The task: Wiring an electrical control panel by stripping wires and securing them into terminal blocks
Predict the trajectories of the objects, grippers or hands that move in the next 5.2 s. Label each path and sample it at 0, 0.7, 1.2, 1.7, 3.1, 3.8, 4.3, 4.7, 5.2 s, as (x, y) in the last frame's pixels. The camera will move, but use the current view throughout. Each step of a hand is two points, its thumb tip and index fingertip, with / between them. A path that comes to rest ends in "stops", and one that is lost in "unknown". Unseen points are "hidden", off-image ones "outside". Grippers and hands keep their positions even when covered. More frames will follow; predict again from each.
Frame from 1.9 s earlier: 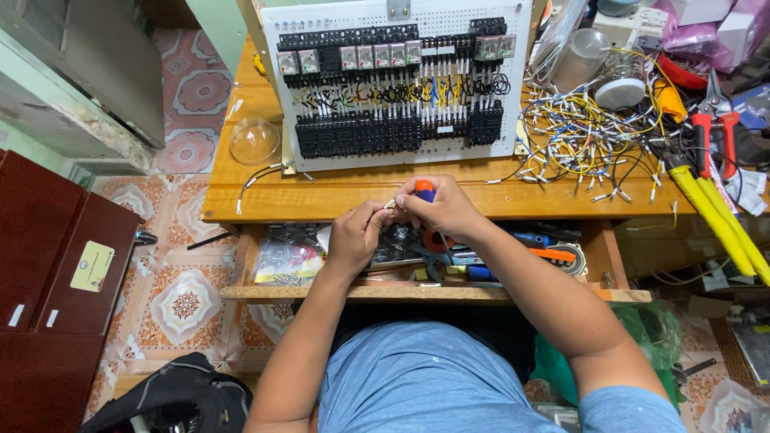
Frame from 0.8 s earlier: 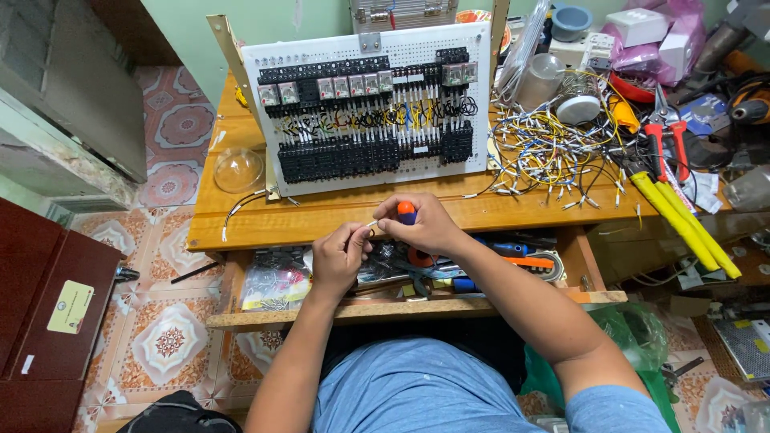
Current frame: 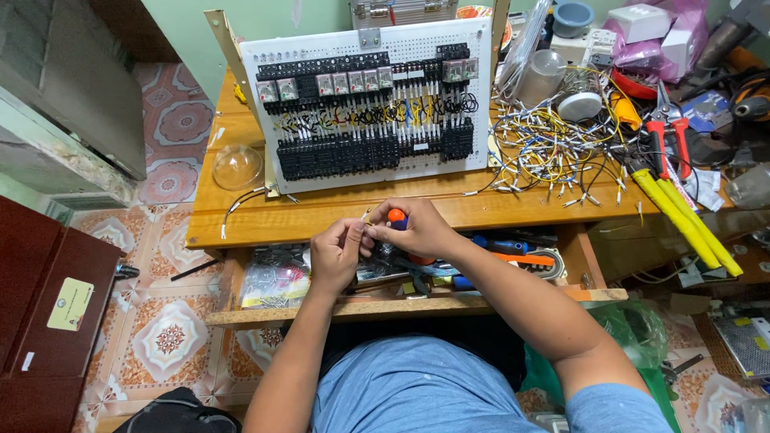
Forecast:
left hand: (358, 220)/(370, 231) (353, 218)/(354, 218) (363, 224)/(362, 217) (361, 224)/(361, 222) (352, 217)/(351, 217) (351, 216)/(350, 215) (353, 219)/(353, 216) (358, 220)/(354, 217) (361, 220)/(358, 219)

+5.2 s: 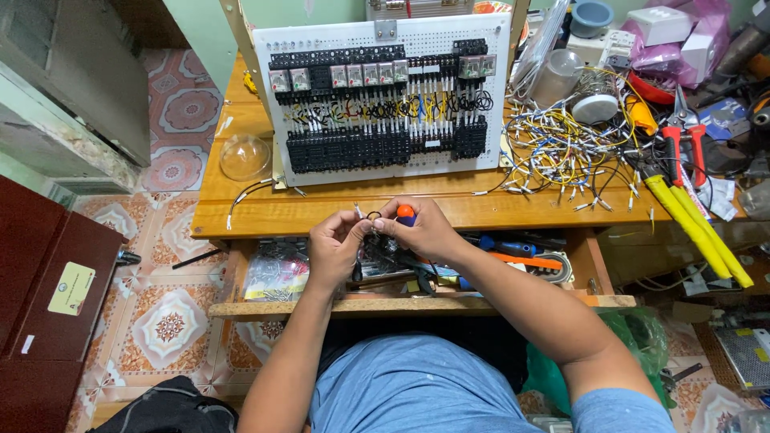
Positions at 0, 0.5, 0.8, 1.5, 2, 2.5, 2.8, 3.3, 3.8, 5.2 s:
orange and blue screwdriver: (409, 223) (412, 221) (409, 222) (406, 225) (406, 225) (404, 224) (404, 226) (402, 211) (373, 149) hidden
short black wire with white ferrules: (371, 219) (338, 118) (349, 110) (351, 113) (354, 110) (356, 112) (357, 113) (353, 115) stops
left hand: (369, 218)/(366, 216) (342, 120)/(335, 124) (350, 109)/(347, 112) (355, 110)/(350, 113) (357, 112)/(352, 112) (358, 112)/(353, 115) (359, 115)/(351, 116) (356, 118)/(351, 119) stops
right hand: (376, 225)/(379, 221) (382, 216)/(381, 212) (377, 219)/(377, 215) (375, 223)/(377, 221) (375, 223)/(377, 221) (374, 223)/(376, 221) (374, 223)/(375, 220) (383, 222)/(376, 205) (373, 171)/(370, 149) (347, 163)/(330, 144)

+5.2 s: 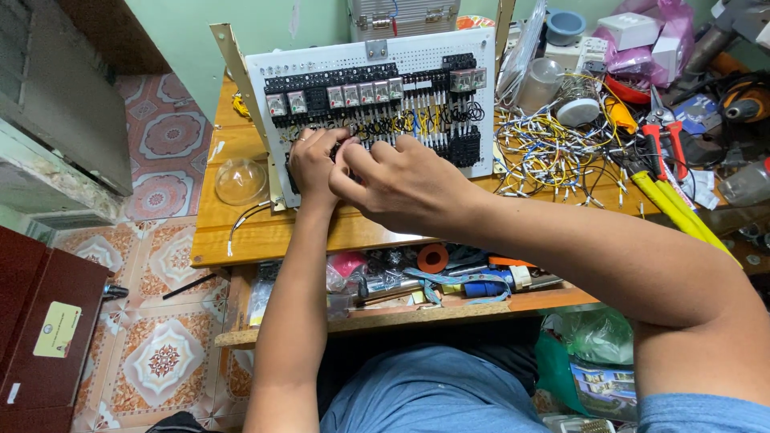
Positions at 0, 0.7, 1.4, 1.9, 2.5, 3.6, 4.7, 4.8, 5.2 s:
orange and blue screwdriver: hidden hidden hidden hidden (417, 197) (446, 202) stops
right hand: (361, 183)/(343, 166) (358, 190)/(351, 175) (366, 192)/(345, 182) (373, 191)/(352, 180) (421, 191)/(425, 178) (448, 191)/(453, 184) (445, 195)/(450, 191) stops

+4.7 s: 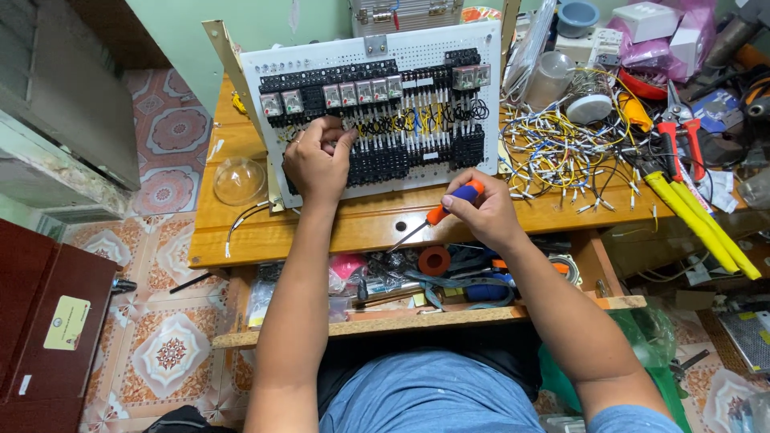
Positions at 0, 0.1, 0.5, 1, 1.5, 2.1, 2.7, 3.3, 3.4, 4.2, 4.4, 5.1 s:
orange and blue screwdriver: (442, 210) (442, 209) (442, 211) (441, 212) (441, 214) (441, 214) (440, 214) (443, 142) (430, 128) (369, 121) (360, 129) (340, 117)
left hand: (357, 131)/(339, 126) (356, 131)/(340, 128) (349, 127)/(342, 133) (347, 126)/(343, 130) (345, 128)/(341, 131) (345, 124)/(341, 130) (346, 119)/(342, 127) (347, 121)/(341, 128) (346, 120)/(340, 128) (346, 118)/(340, 129) (345, 117)/(341, 128) (336, 132)/(339, 138)
right hand: (441, 198)/(448, 193) (442, 198)/(447, 192) (441, 199)/(448, 193) (443, 200)/(448, 195) (441, 202)/(448, 197) (440, 205)/(447, 197) (438, 204)/(443, 198) (452, 147)/(462, 130) (434, 134)/(446, 120) (365, 130)/(369, 112) (357, 137)/(354, 119) (330, 129)/(317, 108)

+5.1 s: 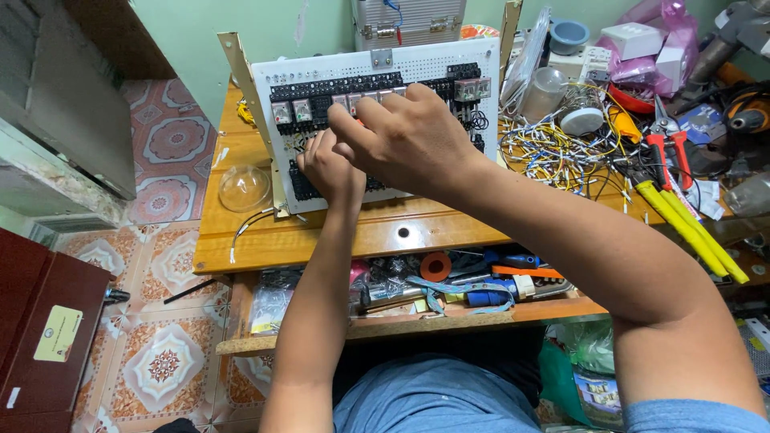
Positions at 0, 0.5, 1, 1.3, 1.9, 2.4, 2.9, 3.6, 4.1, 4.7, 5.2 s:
orange and blue screwdriver: (359, 124) (354, 125) (354, 124) (350, 126) (355, 141) (358, 153) (440, 140) (462, 176) (456, 180) (470, 187) (482, 187)
right hand: (348, 135)/(337, 115) (347, 131)/(326, 113) (357, 136)/(334, 114) (351, 127)/(337, 121) (357, 148)/(349, 138) (355, 150)/(358, 140) (443, 131)/(451, 120) (470, 163)/(467, 161) (463, 167)/(459, 167) (476, 158)/(467, 166) (467, 155)/(469, 176)

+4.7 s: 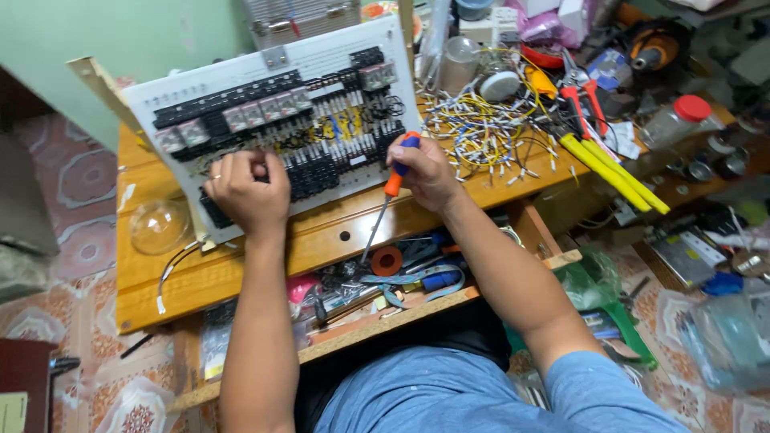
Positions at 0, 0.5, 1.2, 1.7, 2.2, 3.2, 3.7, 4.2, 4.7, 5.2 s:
orange and blue screwdriver: (395, 180) (404, 179) (456, 152) (522, 156) (542, 126) (378, 186) (387, 188) (366, 215) (375, 204) (380, 207)
short blue wire with white ferrules: hidden hidden hidden hidden hidden (354, 209) (328, 188) (337, 210) stops
left hand: (264, 155)/(262, 165) (270, 152)/(265, 167) (266, 167)/(261, 178) (273, 168)/(270, 173) (273, 169)/(269, 173) (351, 216)/(364, 217) (316, 207)/(325, 206) (342, 218)/(339, 203) (339, 216)/(338, 217) (327, 212)/(334, 210)
right hand: (393, 150)/(388, 159) (382, 150)/(389, 170) (423, 141)/(419, 132) (523, 171)/(503, 146) (537, 134)/(522, 110) (364, 202)/(348, 183) (355, 187)/(356, 180) (349, 233)/(351, 229) (340, 211)/(342, 205) (342, 200)/(350, 209)

